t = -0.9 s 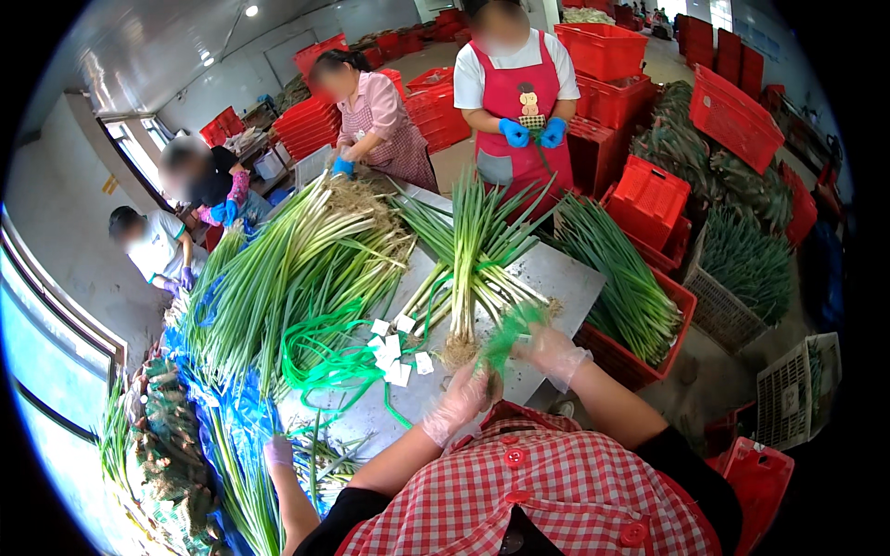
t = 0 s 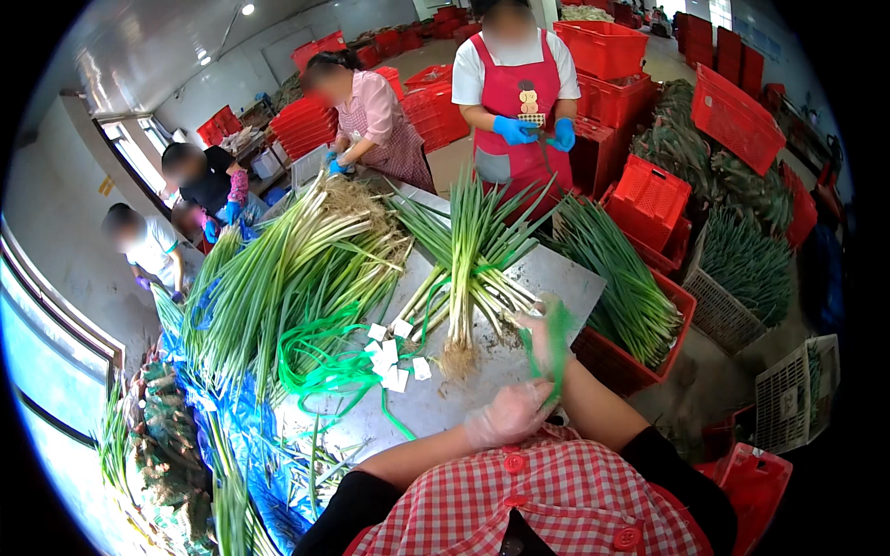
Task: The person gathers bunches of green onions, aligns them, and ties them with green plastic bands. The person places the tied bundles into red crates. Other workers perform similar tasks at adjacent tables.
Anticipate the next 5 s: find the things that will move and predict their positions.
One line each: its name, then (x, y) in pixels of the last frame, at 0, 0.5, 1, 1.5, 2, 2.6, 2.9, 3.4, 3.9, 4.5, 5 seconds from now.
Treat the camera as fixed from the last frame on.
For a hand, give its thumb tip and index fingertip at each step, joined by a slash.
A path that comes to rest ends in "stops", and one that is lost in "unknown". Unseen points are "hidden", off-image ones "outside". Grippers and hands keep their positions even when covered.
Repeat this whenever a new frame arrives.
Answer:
bunch of green onions: (463, 267) (463, 267) (459, 261) (457, 249) (482, 265) (487, 265) (477, 263) (486, 270) (516, 304) (517, 279) (534, 264)
green mesh sleeve: (553, 353) (544, 359) (525, 382) (545, 373) (587, 411) (605, 414) (590, 411) (587, 357) (603, 385) (614, 366) (647, 402)
left hand: (553, 402)/(551, 397) (551, 414)/(557, 407) (474, 325)/(471, 328) (497, 302)/(504, 300) (517, 297)/(526, 289) (539, 299)/(544, 302) (532, 303)/(539, 306) (567, 345)/(567, 336) (450, 244)/(444, 251) (440, 288)/(454, 290) (485, 220)/(494, 197)
right hand: (524, 309)/(538, 304) (504, 330)/(507, 332) (476, 350)/(482, 337) (496, 346)/(502, 333) (541, 374)/(545, 360) (557, 356)/(564, 342) (550, 355)/(556, 339) (562, 327)/(561, 322) (619, 391)/(623, 387) (634, 376)/(645, 374) (666, 446)/(677, 440)

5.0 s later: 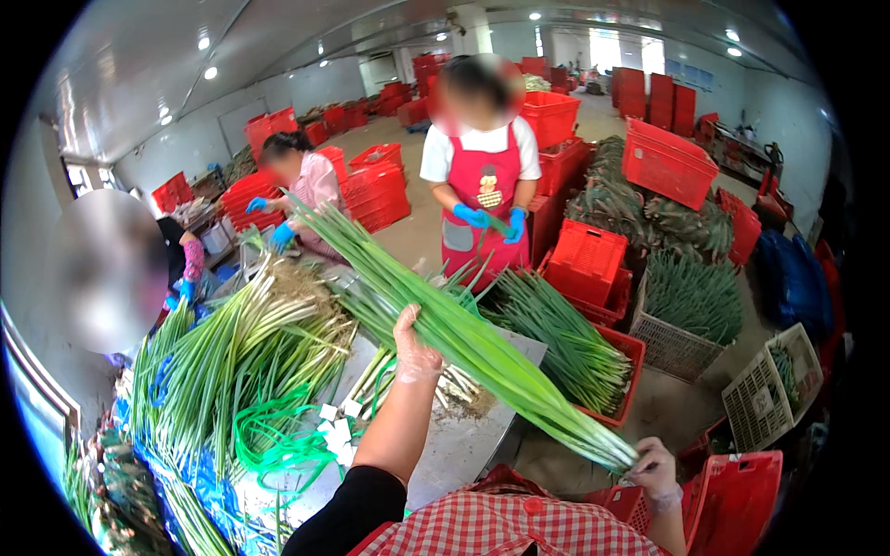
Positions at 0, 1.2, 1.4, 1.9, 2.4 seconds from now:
bunch of green onions: (466, 341) (600, 388) (625, 414) (603, 378) (593, 375)
green mesh sleeve: (598, 445) (608, 443) (612, 449) (608, 414) (606, 430)
left hand: (418, 306)/(426, 284) (570, 431)/(587, 417) (576, 442)/(586, 431) (560, 416)/(558, 403) (527, 420)/(551, 388)
right hand: (627, 479)/(637, 471) (661, 335)/(651, 344) (674, 333)/(664, 342) (667, 326)/(661, 328) (660, 349)/(652, 346)

